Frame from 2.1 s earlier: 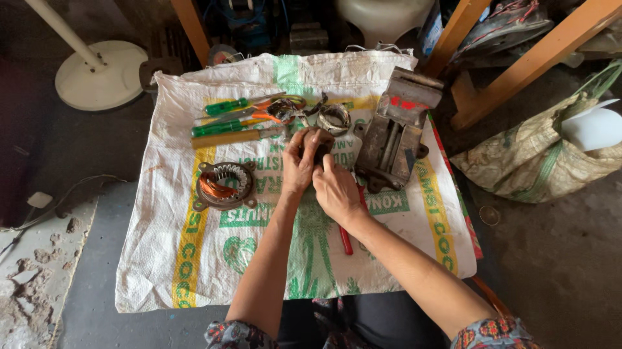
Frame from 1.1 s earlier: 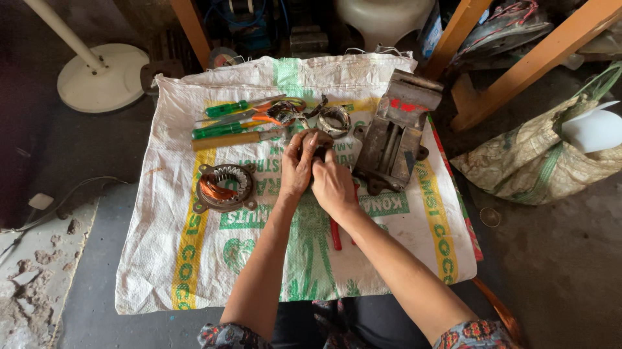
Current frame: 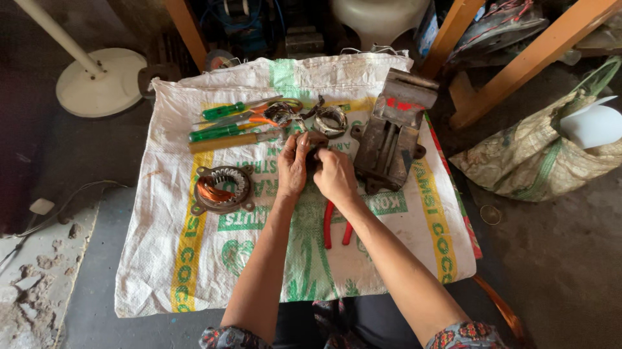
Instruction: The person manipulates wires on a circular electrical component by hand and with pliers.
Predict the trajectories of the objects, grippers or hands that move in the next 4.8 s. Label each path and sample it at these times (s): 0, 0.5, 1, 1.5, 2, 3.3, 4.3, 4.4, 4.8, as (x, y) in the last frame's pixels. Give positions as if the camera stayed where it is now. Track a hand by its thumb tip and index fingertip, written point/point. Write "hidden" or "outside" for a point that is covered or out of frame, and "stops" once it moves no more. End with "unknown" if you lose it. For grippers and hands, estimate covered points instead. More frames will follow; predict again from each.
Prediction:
red-handled pliers: (336, 213) (337, 217) (345, 225) (346, 205) stops
left hand: (305, 140)/(310, 134) (309, 143)/(312, 135) (310, 142)/(302, 141) (324, 139)/(304, 148) (295, 135)/(290, 130) (298, 170)/(292, 154) stops
right hand: (320, 164)/(316, 157) (320, 173)/(320, 170) (327, 182)/(327, 182) (348, 176)/(343, 169) (356, 160)/(346, 154) (321, 158)/(322, 153) (323, 162)/(323, 162) stops

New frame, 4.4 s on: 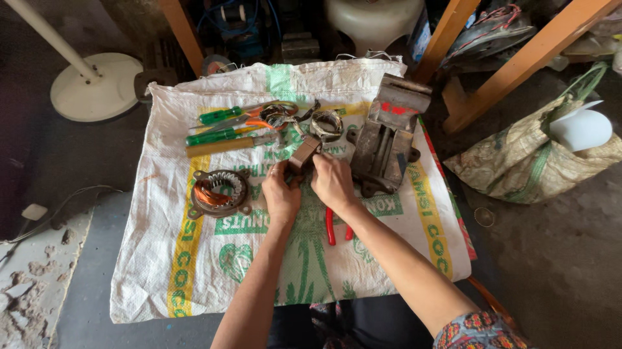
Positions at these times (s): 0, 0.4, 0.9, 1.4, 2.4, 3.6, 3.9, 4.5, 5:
green-handled screwdriver: hidden hidden hidden (339, 156) (318, 161) (318, 167) hidden hidden hidden
left hand: (292, 180)/(291, 163) (293, 181)/(289, 163) (293, 179)/(289, 161) (294, 167)/(281, 148) (291, 148)/(282, 142) (292, 151)/(282, 142) stops
right hand: (323, 166)/(322, 170) (324, 167)/(321, 171) (320, 162)/(319, 160) (339, 163)/(341, 156) (327, 166)/(320, 160) (311, 172)/(314, 153) (316, 166)/(318, 160) (318, 165)/(323, 166) (321, 169)/(327, 171)

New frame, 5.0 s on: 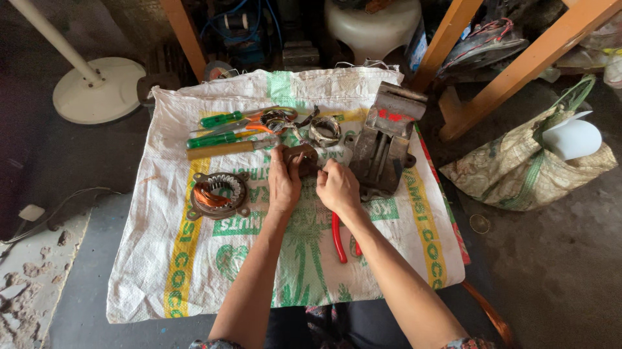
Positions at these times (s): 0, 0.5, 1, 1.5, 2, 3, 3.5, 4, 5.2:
left hand: (295, 156)/(286, 146) (295, 159)/(286, 147) (293, 157)/(284, 147) (293, 158)/(286, 147) (296, 158)/(286, 148) (296, 159)/(286, 148) (297, 158)/(287, 146) (300, 160)/(290, 147) (313, 148)/(300, 138)
right hand: (321, 172)/(327, 174) (317, 167)/(320, 164) (318, 167)/(319, 166) (321, 175)/(324, 176) (324, 179)/(326, 177) (314, 172)/(317, 169) (317, 172)/(318, 169) (318, 178)/(320, 174) (328, 184)/(323, 183)

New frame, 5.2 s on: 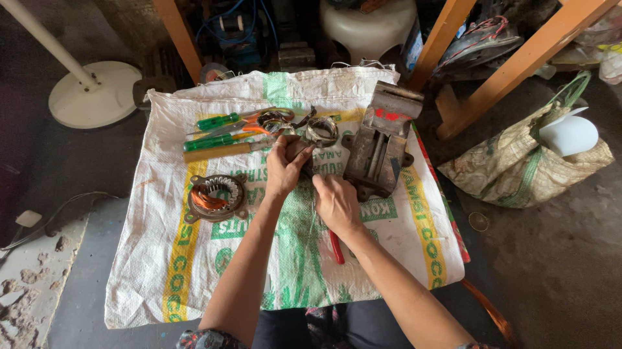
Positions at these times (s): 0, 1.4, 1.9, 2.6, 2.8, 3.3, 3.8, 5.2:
green-handled screwdriver: (316, 197) hidden hidden hidden hidden hidden hidden (324, 157)
red-handled pliers: (337, 233) (337, 233) (337, 233) (337, 233) (329, 219) (331, 225) (335, 215) (335, 215)
left hand: (310, 149)/(297, 140) (305, 160)/(291, 148) (303, 159)/(288, 147) (303, 161)/(289, 151) (298, 157)/(284, 147) (302, 159)/(289, 148) (305, 161)/(291, 150) (298, 159)/(287, 146)
right hand: (325, 185)/(320, 184) (315, 184)/(312, 179) (314, 179)/(306, 168) (315, 179)/(313, 172) (319, 182)/(317, 177) (320, 185)/(319, 180) (315, 174)/(316, 169) (332, 166)/(327, 153)

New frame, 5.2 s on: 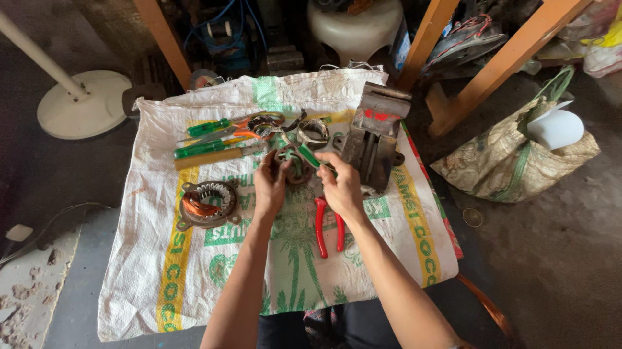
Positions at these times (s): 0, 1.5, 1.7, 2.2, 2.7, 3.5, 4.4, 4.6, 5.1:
rusty brown motor stator core: (293, 165) (295, 178) (296, 177) (296, 176) (294, 177) (296, 177) (290, 179) (284, 179) (289, 179)
left hand: (288, 162)/(276, 150) (305, 197)/(263, 144) (307, 196)/(259, 144) (306, 195)/(263, 145) (307, 197)/(264, 145) (305, 199)/(267, 149) (300, 192)/(257, 145) stops
right hand: (322, 169)/(316, 156) (317, 168)/(313, 165) (318, 163)/(312, 165) (319, 172)/(316, 173) (314, 166)/(311, 165) (314, 168)/(312, 169) (295, 182)/(297, 182) (294, 171)/(291, 174) (298, 182)/(300, 186)

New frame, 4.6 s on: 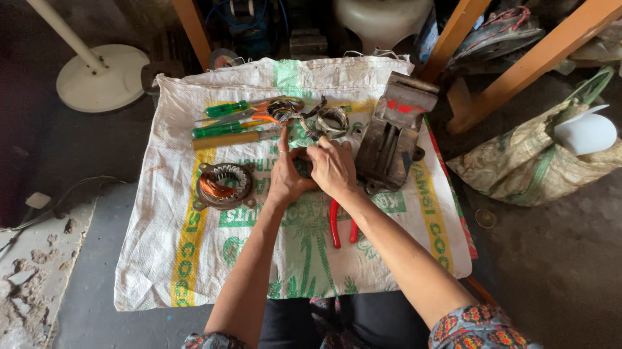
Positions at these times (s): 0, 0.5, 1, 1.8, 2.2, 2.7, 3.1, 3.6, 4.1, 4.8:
rusty brown motor stator core: (304, 164) (309, 164) (309, 163) (322, 166) (318, 166) (312, 165) (319, 166) stops
left hand: (321, 180)/(281, 128) (320, 180)/(283, 127) (321, 181)/(281, 128) (328, 190)/(280, 129) (328, 190)/(284, 128) (325, 187)/(282, 128) (327, 186)/(285, 129) (325, 187)/(288, 130) (324, 184)/(289, 130) (322, 184)/(306, 135)
right hand: (315, 156)/(312, 160) (319, 168)/(320, 172) (318, 166)/(320, 169) (335, 131)/(332, 126) (325, 144)/(321, 142) (323, 158)/(323, 159) (333, 154)/(330, 156) (329, 164)/(330, 164) (324, 173)/(325, 174) (336, 179)/(335, 174)

